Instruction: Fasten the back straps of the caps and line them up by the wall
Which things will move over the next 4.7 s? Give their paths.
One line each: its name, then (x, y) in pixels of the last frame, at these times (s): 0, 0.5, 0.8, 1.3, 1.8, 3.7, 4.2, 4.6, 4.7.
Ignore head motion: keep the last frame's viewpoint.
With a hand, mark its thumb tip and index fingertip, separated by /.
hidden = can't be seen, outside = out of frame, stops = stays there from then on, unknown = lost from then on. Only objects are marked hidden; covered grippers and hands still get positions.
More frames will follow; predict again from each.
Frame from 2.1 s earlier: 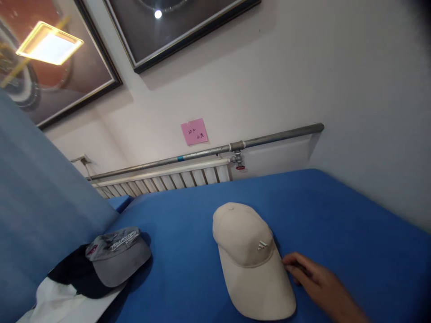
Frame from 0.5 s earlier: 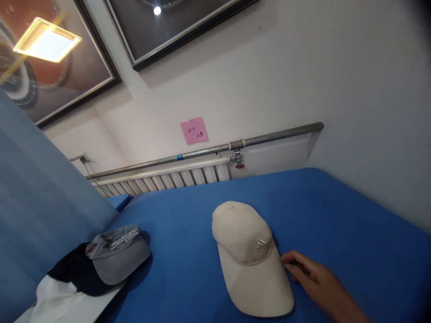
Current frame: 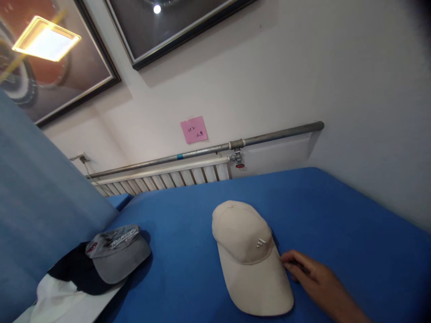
beige baseball cap: (250, 253) (250, 253) (250, 253) (248, 250) (248, 239) hidden (321, 181) stops
right hand: (283, 260)/(279, 266) (284, 262)/(279, 266) (288, 265)/(282, 266) (289, 268)/(284, 269) (292, 271)/(301, 291) unknown

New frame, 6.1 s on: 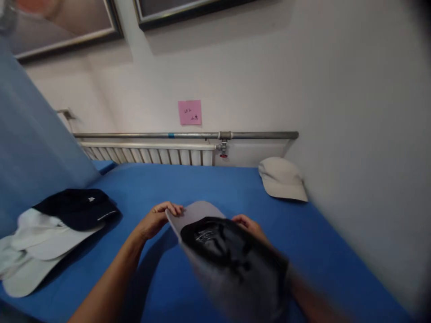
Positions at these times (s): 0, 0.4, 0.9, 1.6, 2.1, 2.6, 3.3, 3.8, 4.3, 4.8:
gray cap with Always lettering: (226, 256) (205, 263) (203, 247) (216, 234) (215, 233) (213, 230) stops
left hand: (177, 215)/(171, 213) (177, 214)/(178, 202) (183, 279)/(196, 282) (206, 248)/(207, 248) (214, 240)/(212, 239) (208, 235)/(210, 233) (213, 235)/(215, 235) (214, 239)/(214, 237) (215, 240)/(214, 239) (216, 242)/(215, 243)
right hand: (235, 222)/(232, 226) (236, 232)/(232, 226) (240, 258)/(222, 254) (233, 256)/(226, 259) (236, 236)/(233, 231) (238, 238)/(231, 230) (229, 235)/(225, 237) (223, 239)/(221, 240) (221, 243)/(222, 243) (220, 245)/(221, 245)

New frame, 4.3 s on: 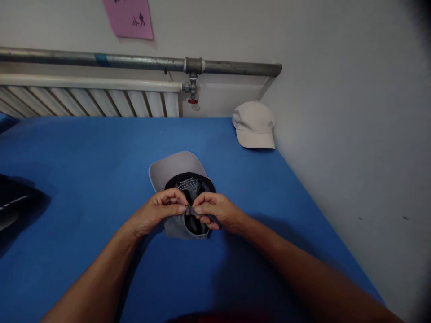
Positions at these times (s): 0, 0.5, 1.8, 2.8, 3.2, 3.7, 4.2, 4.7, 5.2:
left hand: (187, 207)/(185, 205) (188, 210)/(187, 209) (187, 219)/(191, 215) (191, 220)/(191, 218) (192, 224)/(192, 222) (189, 217)/(188, 217) (186, 215)/(186, 216) stops
right hand: (195, 209)/(195, 207) (193, 211)/(194, 210) (200, 200)/(201, 201) (194, 224)/(195, 218) (197, 226)/(195, 221) (191, 222)/(194, 215) (190, 223)/(187, 216) (191, 219)/(191, 217) (189, 222)/(186, 214)

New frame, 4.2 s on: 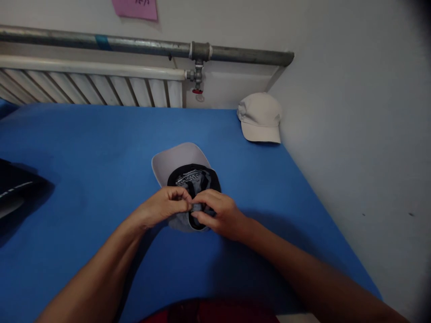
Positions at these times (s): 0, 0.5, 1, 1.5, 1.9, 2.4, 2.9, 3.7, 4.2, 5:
left hand: (191, 206)/(191, 206) (193, 204)/(191, 204) (194, 205)/(192, 204) (193, 204)/(191, 205) (188, 205)/(187, 207) (192, 210)/(189, 207) (186, 212)/(192, 205) (189, 193)/(193, 204) (191, 207)/(193, 213) (186, 218)/(186, 222)
right hand: (195, 213)/(191, 206) (196, 210)/(196, 207) (193, 212)/(191, 204) (193, 212)/(190, 205) (194, 211)/(192, 207) (197, 212)/(191, 208) (203, 209)/(194, 203) (211, 201)/(206, 204) (209, 201)/(205, 204) (221, 182)/(214, 179)

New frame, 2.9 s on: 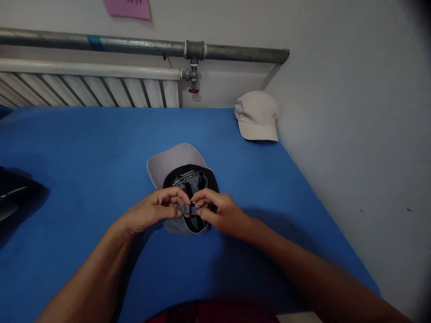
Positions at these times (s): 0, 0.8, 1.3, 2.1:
left hand: (182, 213)/(189, 206) (185, 194)/(190, 204) (187, 209)/(190, 214) (182, 220)/(183, 223)
right hand: (200, 210)/(191, 204) (208, 201)/(203, 204) (206, 201)/(202, 205) (218, 181)/(210, 179)

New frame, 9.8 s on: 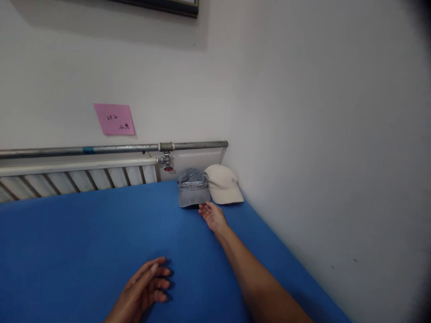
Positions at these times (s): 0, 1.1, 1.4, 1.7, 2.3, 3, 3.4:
left hand: (160, 264)/(168, 259) outside outside (92, 279)/(86, 278) outside/(137, 305) (138, 289)/(139, 287) (141, 288)/(144, 286)
right hand: (207, 197)/(204, 197) (171, 262)/(170, 258) (175, 259)/(173, 253) (181, 261)/(176, 245) (179, 273)/(179, 240) outside outside

